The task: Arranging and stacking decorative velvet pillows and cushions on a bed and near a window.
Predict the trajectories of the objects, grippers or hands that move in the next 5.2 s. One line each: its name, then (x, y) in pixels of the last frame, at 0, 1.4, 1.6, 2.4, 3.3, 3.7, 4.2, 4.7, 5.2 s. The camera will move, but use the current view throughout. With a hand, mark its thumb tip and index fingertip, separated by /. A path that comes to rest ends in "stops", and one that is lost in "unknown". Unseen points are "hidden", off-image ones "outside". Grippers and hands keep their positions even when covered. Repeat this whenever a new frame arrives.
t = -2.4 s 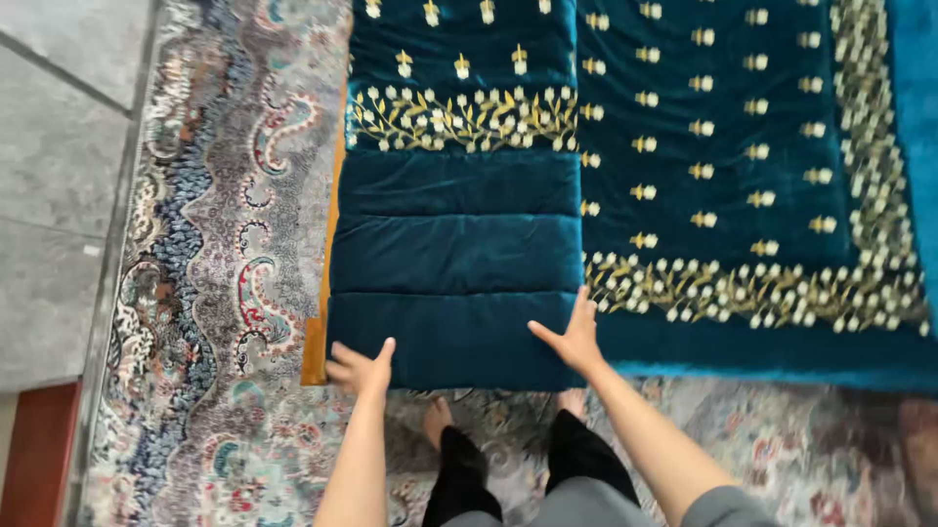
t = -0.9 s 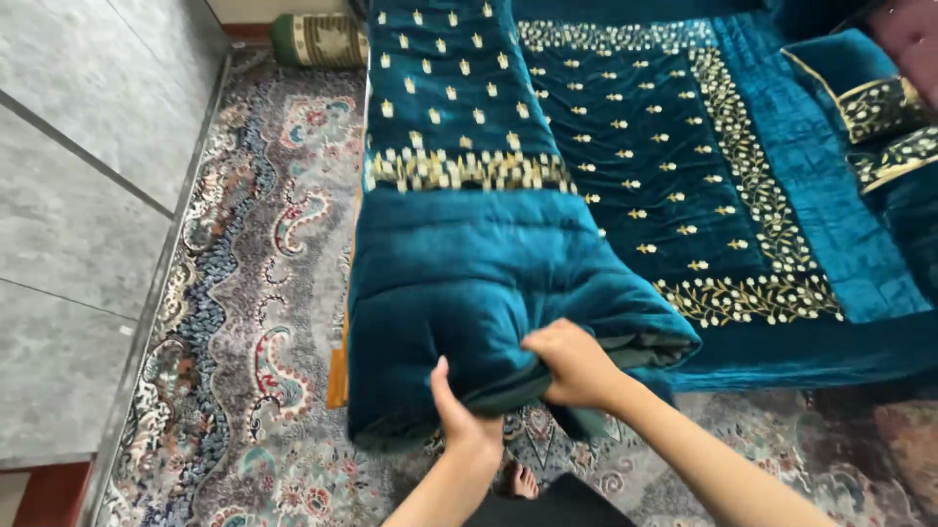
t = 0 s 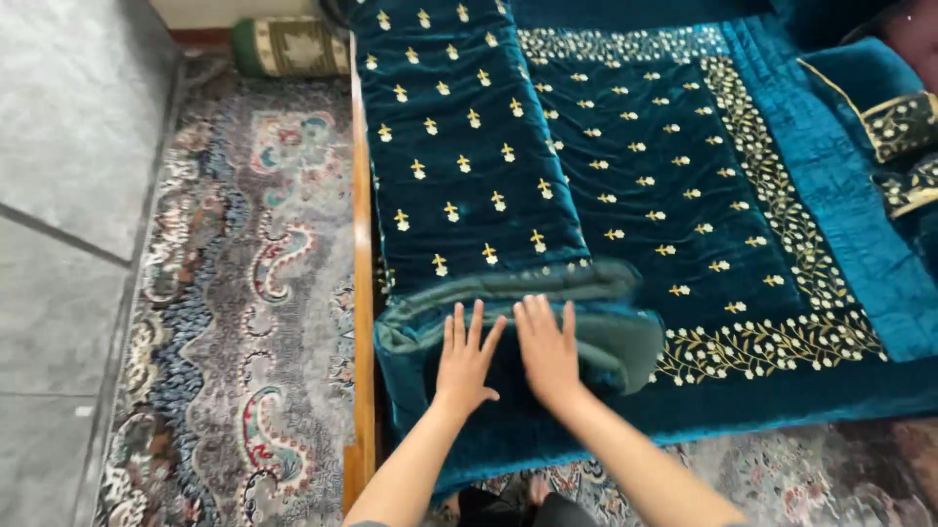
teal velvet embroidered quilt: (491, 293) (503, 306) (500, 300) (525, 344) (487, 236) (477, 252) (467, 239) (487, 269) (495, 285)
left hand: (498, 397)/(504, 316) (484, 387)/(476, 359) (473, 371)/(482, 346) (495, 361)/(513, 340) (454, 352)/(465, 363) (452, 323)/(459, 298) (450, 312)/(460, 290) (465, 353)/(478, 329) (457, 350)/(475, 327)
right hand: (529, 346)/(520, 304) (477, 304)/(479, 271) (472, 296)/(477, 268) (496, 305)/(502, 302) (480, 258)/(474, 221) (467, 263)/(462, 229) (455, 242)/(453, 213) (454, 257)/(461, 245) (467, 257)/(479, 251)

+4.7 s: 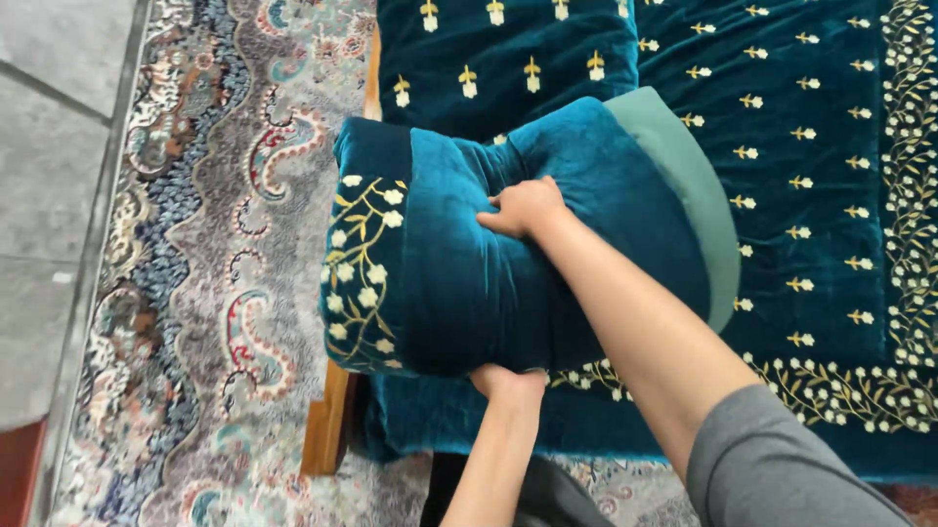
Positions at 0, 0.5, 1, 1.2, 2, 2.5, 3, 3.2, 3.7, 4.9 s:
teal velvet embroidered quilt: (520, 242) (526, 267) (515, 221) (520, 166) (509, 95) (513, 106) (540, 277) (540, 243) (542, 198) (555, 80)
left hand: (469, 343)/(491, 313) (460, 341)/(489, 314) (453, 230)/(478, 228) (480, 162)/(491, 139) (407, 175)/(336, 135) (400, 208)/(381, 195) (393, 312)/(389, 313) (406, 250)/(396, 249) (463, 324)/(455, 246) (461, 191)/(384, 163)
right hand: (482, 217)/(494, 199) (498, 222)/(515, 213) (532, 307)/(541, 261) (529, 228)/(540, 170) (627, 205)/(684, 164) (661, 204)/(662, 201) (736, 333)/(715, 317) (707, 282)/(698, 289) (718, 143)/(726, 177) (692, 174)/(722, 157)

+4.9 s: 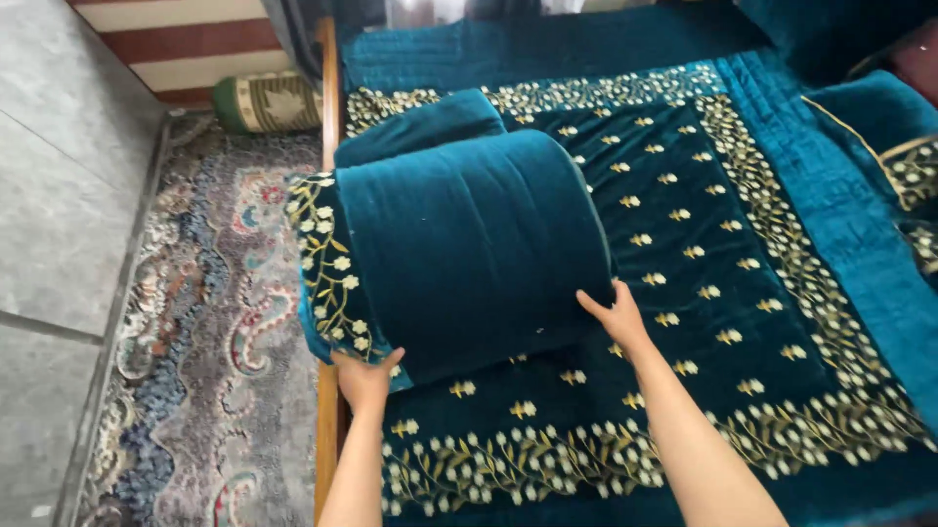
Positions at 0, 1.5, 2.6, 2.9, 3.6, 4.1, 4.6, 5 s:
teal velvet embroidered quilt: (451, 252) (440, 314) (477, 384) (475, 481) outside outside outside outside
left hand: (401, 350)/(332, 344) (305, 379)/(223, 343) outside/(357, 496) outside outside outside outside outside
right hand: (575, 297)/(597, 276) (618, 292)/(645, 232) (653, 392)/(641, 395) (667, 438)/(662, 438) outside outside outside outside

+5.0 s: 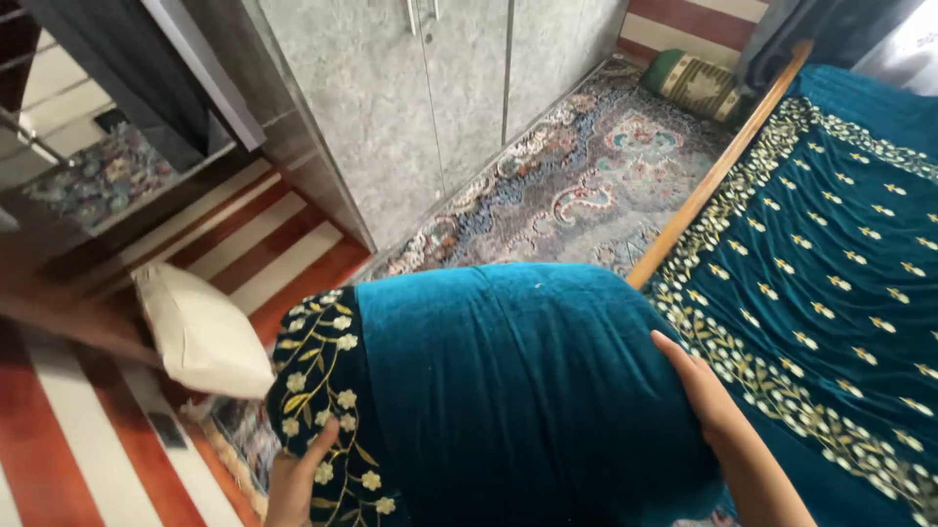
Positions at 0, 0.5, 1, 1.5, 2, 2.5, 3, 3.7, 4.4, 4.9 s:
teal velvet embroidered quilt: (491, 398) (502, 212) (559, 93) outside outside outside outside (646, 109) stops
left hand: (333, 425)/(330, 412) (395, 161)/(395, 172) (497, 30)/(498, 44) outside outside outside outside outside outside outside
right hand: (663, 340)/(638, 359) (641, 185)/(619, 203) (684, 90)/(668, 111) (722, 4)/(705, 26) outside outside outside outside outside outside

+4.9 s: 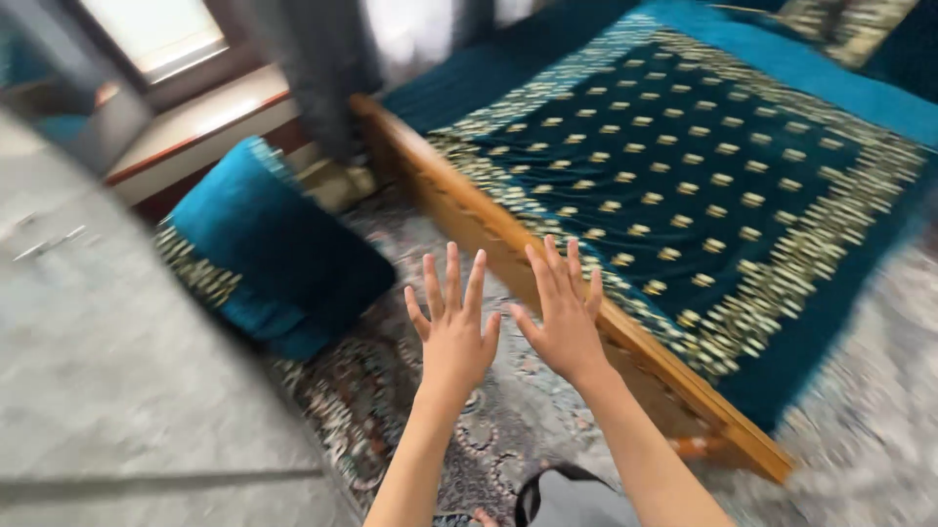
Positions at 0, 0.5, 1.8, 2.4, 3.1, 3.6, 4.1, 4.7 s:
left hand: (498, 317)/(479, 256) outside outside outside outside outside outside outside
right hand: (511, 312)/(528, 250) outside outside outside outside outside outside outside

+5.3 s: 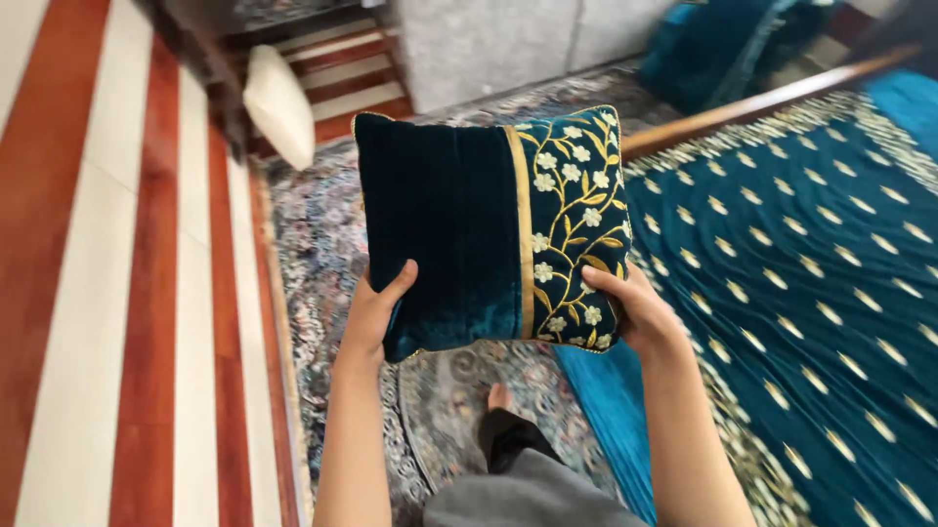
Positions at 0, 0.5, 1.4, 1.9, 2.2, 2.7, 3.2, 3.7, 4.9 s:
small teal cushion with gold floral panel: (494, 234) (396, 68) outside outside outside outside outside outside hidden
left hand: (412, 262)/(407, 247) (345, 80)/(339, 86) outside outside outside outside outside outside outside
right hand: (586, 270)/(581, 248) (459, 89)/(460, 88) outside outside outside outside outside outside outside

